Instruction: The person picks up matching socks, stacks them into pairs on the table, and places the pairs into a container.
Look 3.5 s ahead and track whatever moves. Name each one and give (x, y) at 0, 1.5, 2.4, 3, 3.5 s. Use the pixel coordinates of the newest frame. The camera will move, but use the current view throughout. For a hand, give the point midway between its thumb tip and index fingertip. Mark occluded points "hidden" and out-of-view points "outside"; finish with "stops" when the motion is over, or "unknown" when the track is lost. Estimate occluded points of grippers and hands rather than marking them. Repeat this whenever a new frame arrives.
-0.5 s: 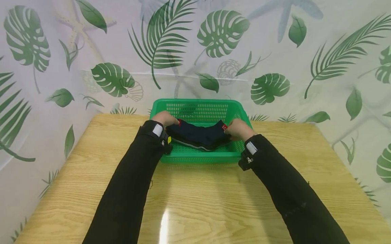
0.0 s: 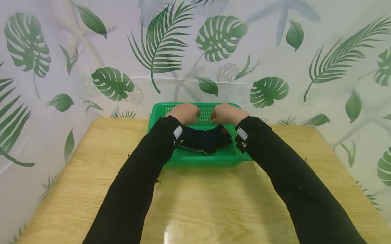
stack of navy socks with red accents: (202, 140) (202, 144) (206, 179) stops
green plastic basket: (199, 136) (199, 137) (207, 174) stops
left hand: (203, 120) (199, 134) (201, 175) (207, 186) unknown

